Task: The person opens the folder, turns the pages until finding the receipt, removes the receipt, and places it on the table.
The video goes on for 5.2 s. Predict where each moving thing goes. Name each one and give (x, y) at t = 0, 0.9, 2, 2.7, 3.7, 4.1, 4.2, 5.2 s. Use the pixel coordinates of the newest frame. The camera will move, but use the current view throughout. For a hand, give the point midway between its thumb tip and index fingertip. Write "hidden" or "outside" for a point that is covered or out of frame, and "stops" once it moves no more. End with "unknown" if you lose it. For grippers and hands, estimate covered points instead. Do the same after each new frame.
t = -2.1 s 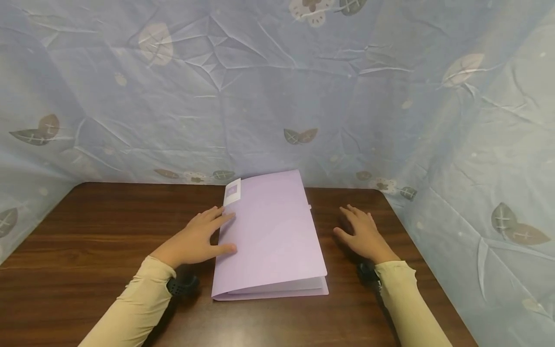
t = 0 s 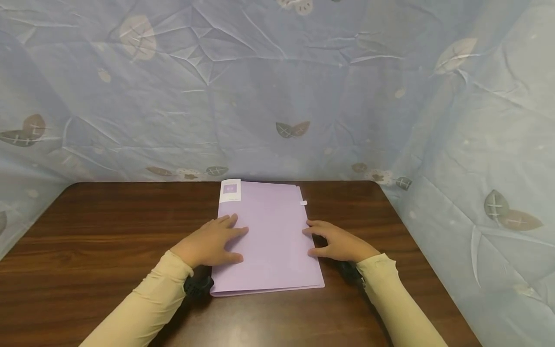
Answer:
left hand: (245, 243) (265, 269) (284, 266) (295, 269) (306, 269) (307, 265) (307, 264) (280, 268)

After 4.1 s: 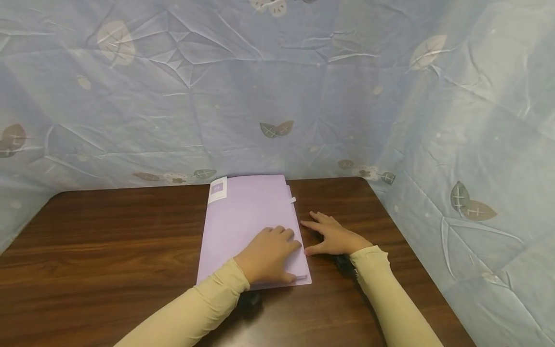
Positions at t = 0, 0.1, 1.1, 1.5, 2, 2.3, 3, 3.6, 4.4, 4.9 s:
purple folder: (252, 231) (252, 232) (252, 231) (251, 230) (250, 229) (244, 229) (224, 233) (208, 234) (202, 236) (200, 238)
left hand: (295, 261) (296, 261) (268, 266) (269, 255) (251, 246) (234, 241) (175, 227) (160, 240) (182, 252) (195, 253)

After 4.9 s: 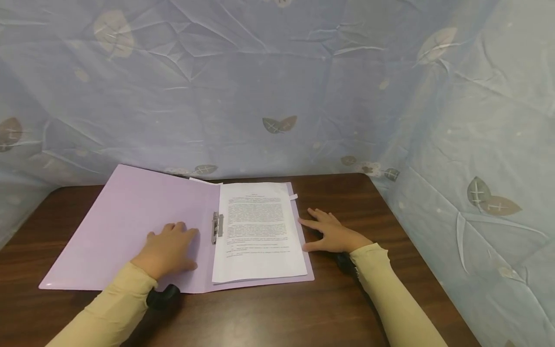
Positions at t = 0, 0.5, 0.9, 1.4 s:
left hand: (197, 249) (198, 242) (198, 239) (197, 237)

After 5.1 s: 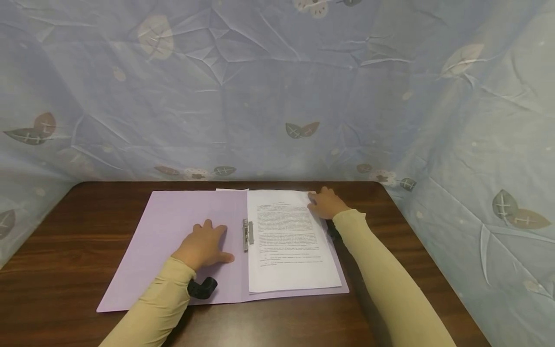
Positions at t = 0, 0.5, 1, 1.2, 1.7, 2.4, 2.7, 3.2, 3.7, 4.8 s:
white printed page: (289, 238) (289, 238) (285, 239) (284, 239) (285, 239) (289, 238) (291, 239) (294, 237) (295, 236) (300, 234)
right hand: (308, 198) (308, 199) (308, 201) (307, 199) (309, 196) (315, 215) (318, 221) (321, 221) (322, 222) (327, 224)

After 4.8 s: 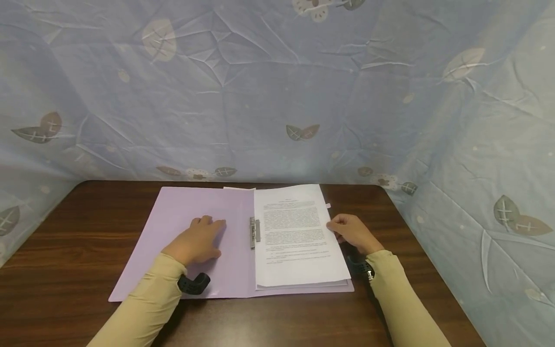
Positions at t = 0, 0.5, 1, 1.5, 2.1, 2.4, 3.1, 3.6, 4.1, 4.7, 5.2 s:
white printed page: (296, 234) (301, 233) (301, 233) (302, 233) (302, 231) (305, 230) (303, 223) (297, 222) (287, 220) (264, 219) (243, 221)
left hand: (223, 238) (216, 234) (210, 236) (210, 235) unknown
right hand: (327, 226) (333, 224) (332, 225) (332, 226) (333, 224) (336, 221) (335, 205) (318, 190) (296, 182) (256, 186) (224, 201)

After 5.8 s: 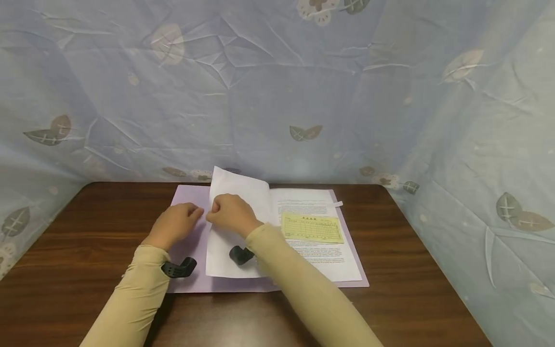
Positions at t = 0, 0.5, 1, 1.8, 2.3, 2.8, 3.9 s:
white printed page: (238, 225) (237, 230) (236, 230) (240, 233) stops
left hand: (202, 211) (210, 208) (208, 214) (212, 220) (222, 236) stops
right hand: (214, 216) (212, 223) (246, 215) (329, 213) (335, 215) (333, 218) (335, 221)

